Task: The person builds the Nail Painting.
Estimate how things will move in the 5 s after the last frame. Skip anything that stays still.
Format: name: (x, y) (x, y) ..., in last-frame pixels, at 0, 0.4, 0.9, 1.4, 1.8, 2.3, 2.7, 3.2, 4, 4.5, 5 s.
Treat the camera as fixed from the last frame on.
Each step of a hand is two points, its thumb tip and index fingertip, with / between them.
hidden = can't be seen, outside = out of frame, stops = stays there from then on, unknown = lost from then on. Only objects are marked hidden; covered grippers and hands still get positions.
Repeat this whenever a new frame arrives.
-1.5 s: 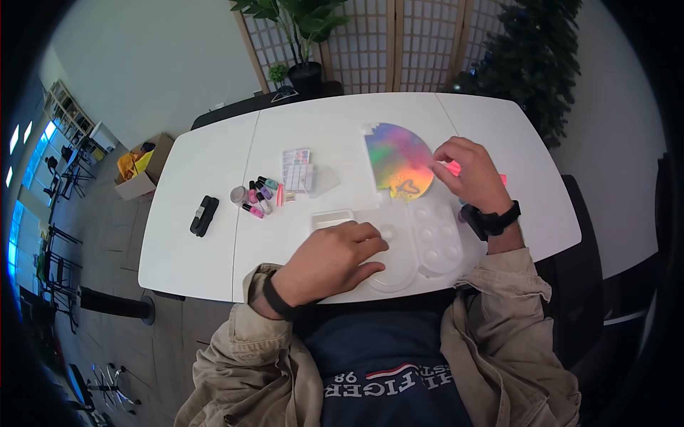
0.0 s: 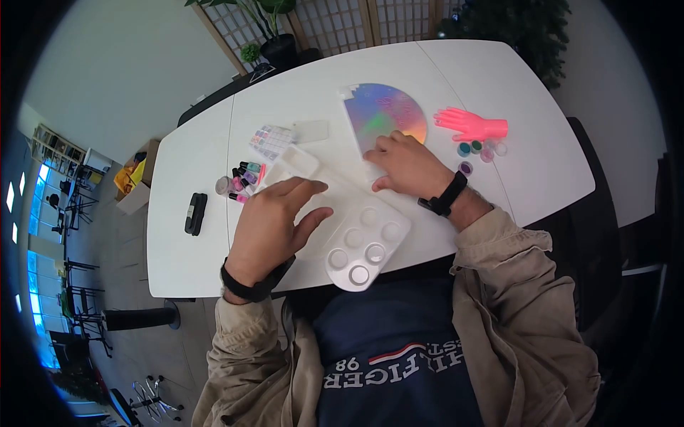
holographic semicircular backdrop panel: (385, 120) (385, 124) (388, 111) (301, 81) (269, 73) (355, 95) (405, 108) (378, 140) (359, 148) (359, 162) (346, 164)
left hand: (328, 212)/(319, 190) (261, 147)/(251, 122) (291, 139)/(284, 124) (217, 104)/(221, 89) (200, 124)/(174, 101) (261, 118)/(231, 88) (276, 119)/(268, 127) (301, 162)/(293, 154) (303, 180)/(294, 159) (303, 144)/(307, 112) (296, 145)/(308, 116)
right hand: (379, 191)/(369, 160) (388, 189)/(374, 173) (390, 157)/(380, 150) (385, 181)/(380, 168) (365, 225)/(363, 158) (431, 89)/(416, 64) (400, 114)/(402, 100) (367, 150)/(376, 137) (355, 168)/(359, 161) (376, 186)/(387, 176) (373, 184)/(393, 176)

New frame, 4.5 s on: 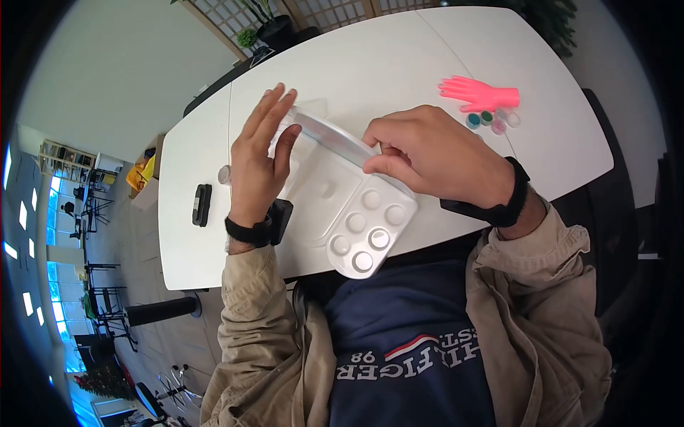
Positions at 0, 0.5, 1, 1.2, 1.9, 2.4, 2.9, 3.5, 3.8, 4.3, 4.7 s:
white plastic nail station tray: (331, 203) (331, 203) (331, 203) (331, 203) (331, 203) (324, 209) (319, 213) (288, 202) stops
holographic semicircular backdrop panel: (340, 143) (315, 152) (310, 161) (309, 165) (313, 179) (312, 175) (286, 152) (256, 128) stops
left hand: (294, 126)/(293, 92) (288, 127)/(296, 96) (292, 125)/(295, 96) (291, 127)/(295, 98) (291, 121)/(294, 100) (292, 120)/(292, 100) (285, 125)/(281, 110) (277, 143)/(269, 142) (273, 139)/(266, 141) (270, 131)/(263, 130) (213, 129)/(207, 130)
right hand: (371, 166)/(384, 154) (369, 163)/(390, 153) (381, 157)/(389, 156) (381, 159)/(386, 157) (389, 158)/(382, 156) (393, 163)/(379, 159) (391, 130)/(399, 132) (414, 95)/(425, 87) (477, 60)/(487, 54) (495, 73)/(502, 64) (494, 101)/(499, 79)

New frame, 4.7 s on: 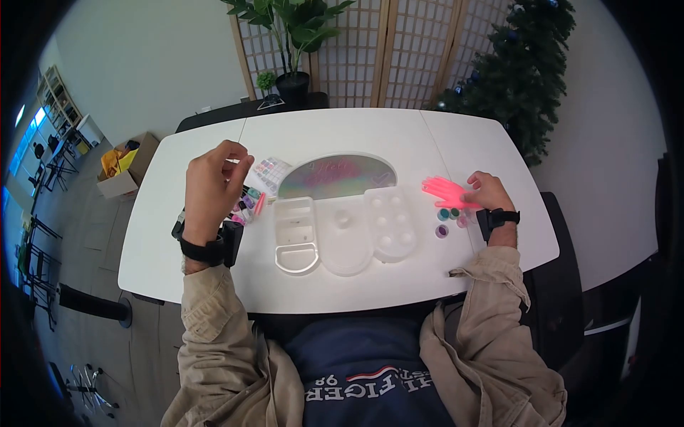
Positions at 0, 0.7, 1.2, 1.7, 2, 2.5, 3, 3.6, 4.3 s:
pink practice hand: (451, 194) (461, 156) (373, 203) (368, 169) (359, 192) (347, 216) (346, 221) (344, 224) (342, 226)
left hand: (250, 159)/(242, 157) (255, 168)/(250, 164) (352, 234)/(349, 203) (355, 214)/(341, 167) (349, 208)/(340, 175) (338, 209)/(326, 207) (334, 212)/(323, 213) (333, 217)/(329, 209) (332, 217)/(331, 213)
right hand: (463, 200)/(471, 183) (475, 164)/(477, 146) (415, 228)/(408, 220) (396, 205)/(419, 150) (384, 212)/(378, 173) (370, 226)/(358, 206) (367, 228)/(355, 207) (363, 231)/(354, 215) (361, 232)/(357, 219)

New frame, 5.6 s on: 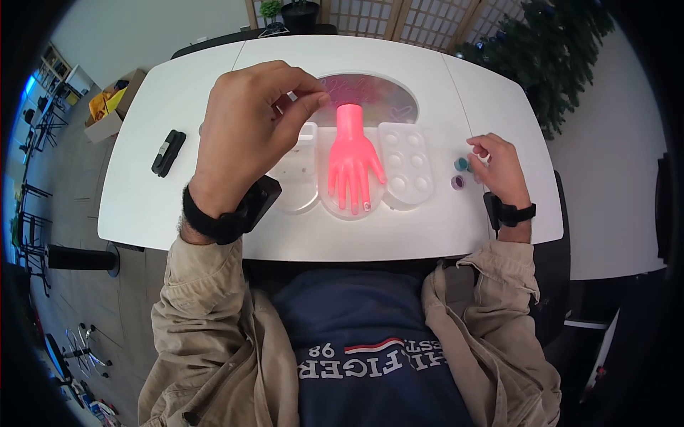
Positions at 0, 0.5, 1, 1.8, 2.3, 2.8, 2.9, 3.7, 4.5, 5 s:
teal glitter pot: (462, 164) (462, 164) (416, 153) (391, 137) stops
green glitter pot: (473, 166) (473, 166) (473, 166) (473, 166) (473, 166) (473, 166) (473, 166) (473, 166) (428, 150) (418, 139)
left hand: (319, 99)/(313, 94) (317, 95)/(311, 90) (318, 99)/(312, 92) (322, 102)/(319, 97) (324, 107)/(321, 101) (327, 112)/(324, 105) (326, 110)/(322, 103) (320, 109)/(321, 101) (323, 110)/(322, 106) (333, 115)/(329, 109)
right hand: (472, 158)/(471, 143) (466, 173)/(461, 159) (421, 163)/(422, 147) (413, 158)/(396, 140) (418, 161)/(395, 140) (419, 165)/(396, 140) (429, 157)/(412, 136) (473, 172)/(474, 159) (432, 161)/(434, 146) (424, 152)/(422, 138)

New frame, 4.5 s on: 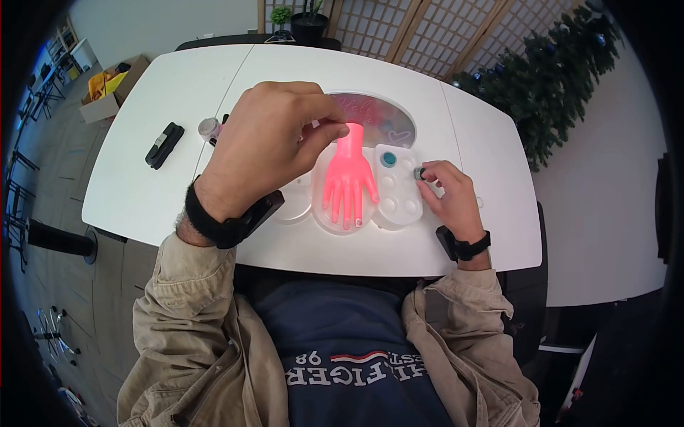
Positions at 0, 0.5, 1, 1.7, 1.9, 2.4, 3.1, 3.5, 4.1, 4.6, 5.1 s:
green glitter pot: (421, 174) (413, 163) stops
purple glitter pot: (443, 208) (443, 208) (443, 208) (443, 208) (443, 208) (443, 208) (445, 207) (441, 195) (390, 182) stops
left hand: (334, 126)/(333, 122) (342, 131)/(340, 126) (339, 131)/(337, 125) (340, 131)/(338, 126) (336, 129)/(336, 124) (336, 126)/(334, 120) (340, 131)/(339, 125) (344, 132)/(343, 126) (342, 134)/(341, 128) (343, 137)/(345, 131) (357, 153)/(354, 146)
right hand: (422, 185)/(425, 170) (415, 175)/(415, 162) (417, 177)/(411, 164) (418, 180)/(409, 164) (422, 182)/(413, 165) (456, 192)/(453, 183) (443, 214)/(446, 205) (438, 202)/(442, 192) (396, 198)/(393, 184) (401, 202)/(390, 182) (449, 190)/(448, 177)

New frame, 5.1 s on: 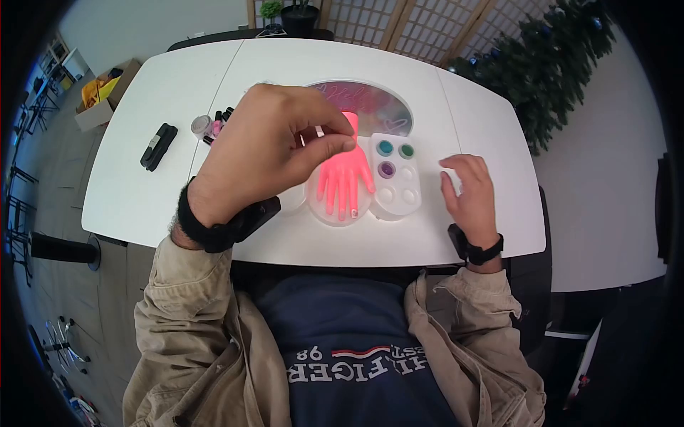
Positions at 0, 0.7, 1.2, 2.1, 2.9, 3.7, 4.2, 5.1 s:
pink glitter pot: (466, 190) (469, 190) (426, 173) (414, 172) stops
silver glitter pot: (471, 180) (471, 180) (471, 180) (471, 180) (470, 180) (392, 192) (390, 192) (400, 191)
left hand: (346, 141)/(342, 135) (339, 140)/(335, 131) (341, 148)/(339, 137) (342, 150)/(338, 139) (343, 153)/(342, 144) (344, 155)/(341, 145) (346, 156)/(343, 146) (340, 155)/(341, 143)
right hand: (447, 176)/(445, 163) (462, 191)/(468, 188) (423, 183)/(426, 175) (417, 182)/(417, 171) (469, 186)/(470, 175) (393, 202)/(394, 190) (389, 205)/(388, 195) (466, 189)/(475, 170)

